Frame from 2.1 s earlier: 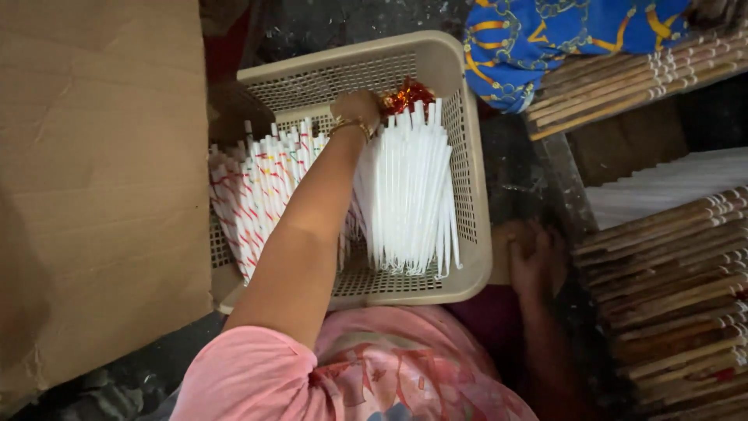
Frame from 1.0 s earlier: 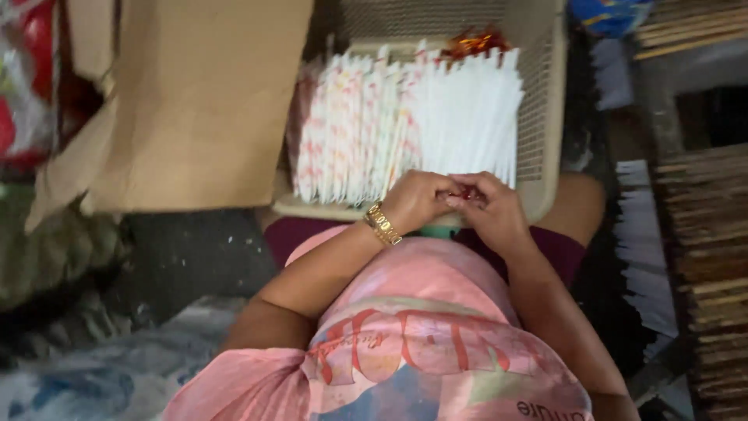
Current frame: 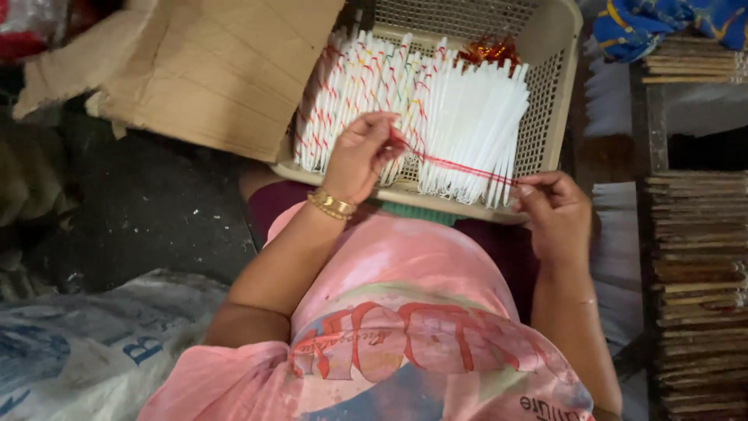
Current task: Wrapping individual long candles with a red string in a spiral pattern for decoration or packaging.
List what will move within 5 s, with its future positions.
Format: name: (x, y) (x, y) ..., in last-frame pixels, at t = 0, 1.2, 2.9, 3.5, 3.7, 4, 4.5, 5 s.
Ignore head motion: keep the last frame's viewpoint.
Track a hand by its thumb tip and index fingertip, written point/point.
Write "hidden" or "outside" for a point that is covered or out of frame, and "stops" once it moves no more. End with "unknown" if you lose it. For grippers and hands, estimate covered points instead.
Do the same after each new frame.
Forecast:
red foil string: (450, 165) (470, 152) (534, 220) (514, 187) (528, 203) (578, 202) (582, 216) (527, 203)
left hand: (385, 126)/(390, 116) (421, 144)/(430, 138) (492, 195)/(506, 159) (461, 176)/(464, 176) (492, 215)/(487, 216) (504, 201)/(506, 195) (452, 142)/(440, 129) (427, 130)/(426, 121)
right hand: (522, 186)/(526, 178) (543, 166)/(546, 162) (651, 218)/(660, 210) (603, 209)/(614, 194) (554, 193)/(569, 172) (513, 184)/(505, 174) (613, 195)/(615, 194) (606, 182)/(605, 178)

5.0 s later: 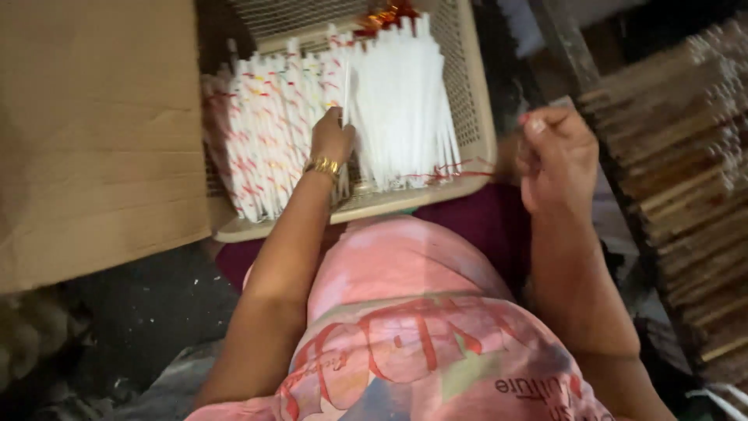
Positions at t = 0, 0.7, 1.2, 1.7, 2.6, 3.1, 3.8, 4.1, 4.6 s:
red foil string: (462, 175) (422, 177) (430, 149) (419, 158) (404, 135) (409, 157) (410, 151) (422, 172) (396, 190)
long white candle: (346, 111) (394, 137) (389, 176) (381, 188) (369, 176) (371, 145) (326, 158) (354, 143) (377, 159)
left hand: (351, 128)/(347, 118) (393, 154)/(391, 116) (401, 160)/(394, 126) (386, 154)/(399, 141) (375, 141)/(387, 104) (387, 141)/(382, 111) (364, 143)/(359, 113) (344, 143)/(366, 114) (388, 155)/(391, 126)
right hand: (530, 123)/(528, 118) (421, 141)/(424, 137) (412, 136)/(422, 133) (407, 150)/(420, 146) (420, 141)/(429, 135) (406, 149)/(413, 142) (416, 155)/(415, 147) (449, 131)/(408, 128) (407, 155)/(390, 114)

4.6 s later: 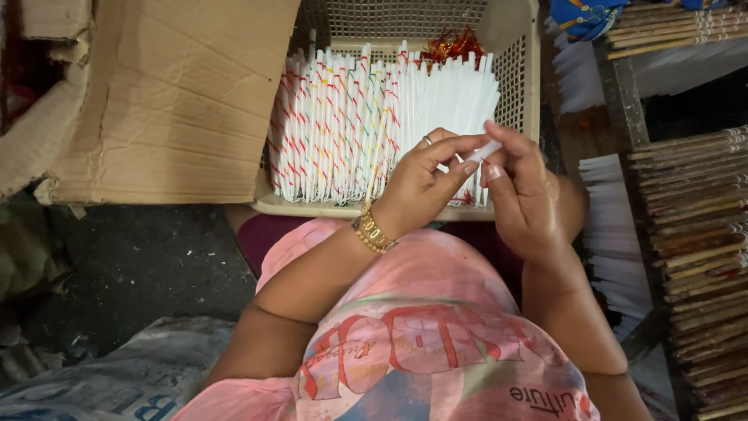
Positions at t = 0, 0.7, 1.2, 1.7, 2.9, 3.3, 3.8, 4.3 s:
red foil string: (477, 193) (494, 173) (491, 169) (493, 155) (436, 144) (451, 138) (441, 150) (449, 154)
long white candle: (463, 163) (467, 171) (465, 178) (457, 174) (431, 145) (448, 119) (436, 99) (436, 92)
left hand: (472, 162)/(482, 137) (481, 171)/(487, 145) (481, 178)/(491, 149) (479, 169)/(486, 135) (414, 72)/(452, 47) (445, 118)/(441, 95) (438, 123)/(437, 88) (452, 152)/(451, 113)
right hand: (495, 165)/(493, 125) (489, 164)/(497, 158) (488, 164)/(498, 165) (505, 155)/(504, 155) (452, 156)/(449, 162) (453, 155)/(452, 162) (450, 161)/(451, 164) (458, 156)/(460, 158)

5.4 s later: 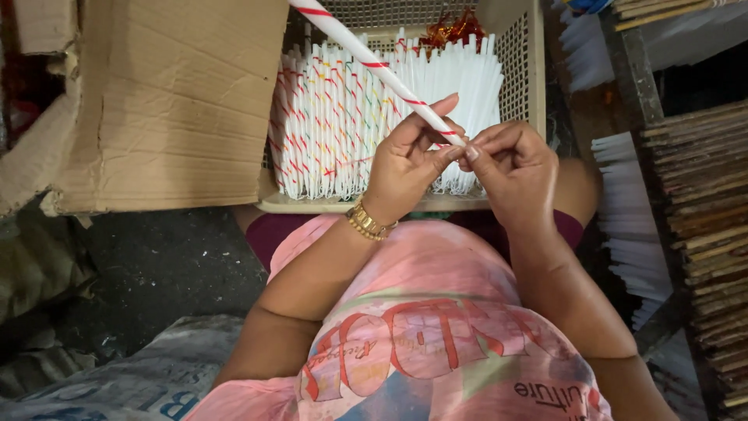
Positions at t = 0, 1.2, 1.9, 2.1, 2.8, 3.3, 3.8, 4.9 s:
red foil string: (450, 136) (465, 148) hidden hidden (491, 192) (494, 164) (520, 158) (504, 150)
long white candle: (372, 63) (352, 75) (298, 111) hidden hidden hidden hidden hidden
long white candle: hidden hidden hidden hidden (404, 115) (438, 151) (473, 164) (458, 192)
left hand: (464, 152)/(449, 99) (461, 150)/(464, 122) (318, 139)/(316, 138) (383, 128)/(389, 108) (404, 130)/(400, 122) (448, 143)/(465, 135) (491, 164)/(495, 129) (494, 166)/(503, 129)
right hand: (468, 145)/(483, 152) (478, 148)/(494, 156) (514, 132)/(526, 140) (529, 140)/(535, 147) (583, 157)/(563, 169) (503, 167)/(508, 157) (494, 151)/(507, 148) (517, 147)/(514, 152)

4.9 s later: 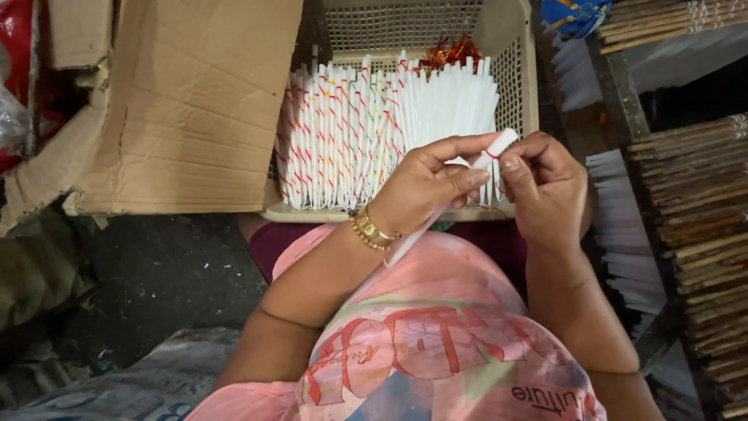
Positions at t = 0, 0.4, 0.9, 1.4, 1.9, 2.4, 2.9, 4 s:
red foil string: (494, 158) (495, 156) (447, 147) (416, 159) (442, 155) (445, 160) (451, 163) (453, 168)
long white candle: (451, 196) (450, 196) (429, 166) (417, 165) (439, 123) (440, 100) (409, 80) (355, 95)
left hand: (484, 172)/(493, 138) (480, 172)/(488, 141) (420, 88)/(456, 69) (396, 88)/(406, 56) (440, 124)/(442, 94) (439, 138)/(439, 104) (451, 161)/(442, 108) (447, 173)/(387, 102)
right hand: (506, 156)/(504, 161) (504, 152)/(501, 158) (461, 163)/(460, 168) (428, 184)/(426, 189) (454, 169)/(451, 171) (450, 167)/(450, 172) (457, 160)/(460, 162) (458, 175)/(473, 183)

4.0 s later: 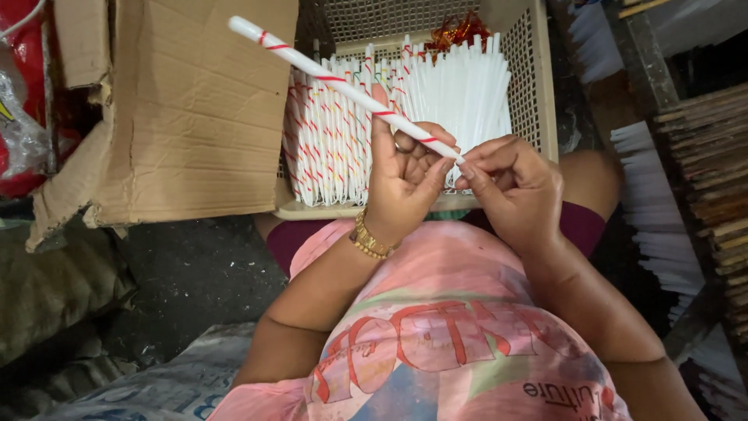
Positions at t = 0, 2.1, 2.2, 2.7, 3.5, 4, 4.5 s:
red foil string: (456, 158) hidden hidden (519, 141) (496, 149) (496, 140) (499, 145)
long white candle: hidden (426, 118) (422, 115) (419, 135) (467, 179) (455, 180) (450, 181)
left hand: (449, 164)/(383, 95) (439, 139)/(433, 126) (429, 136)/(429, 128) (426, 137)/(437, 142) (480, 152)/(486, 129) (487, 150)/(496, 116) (481, 142)/(495, 114)

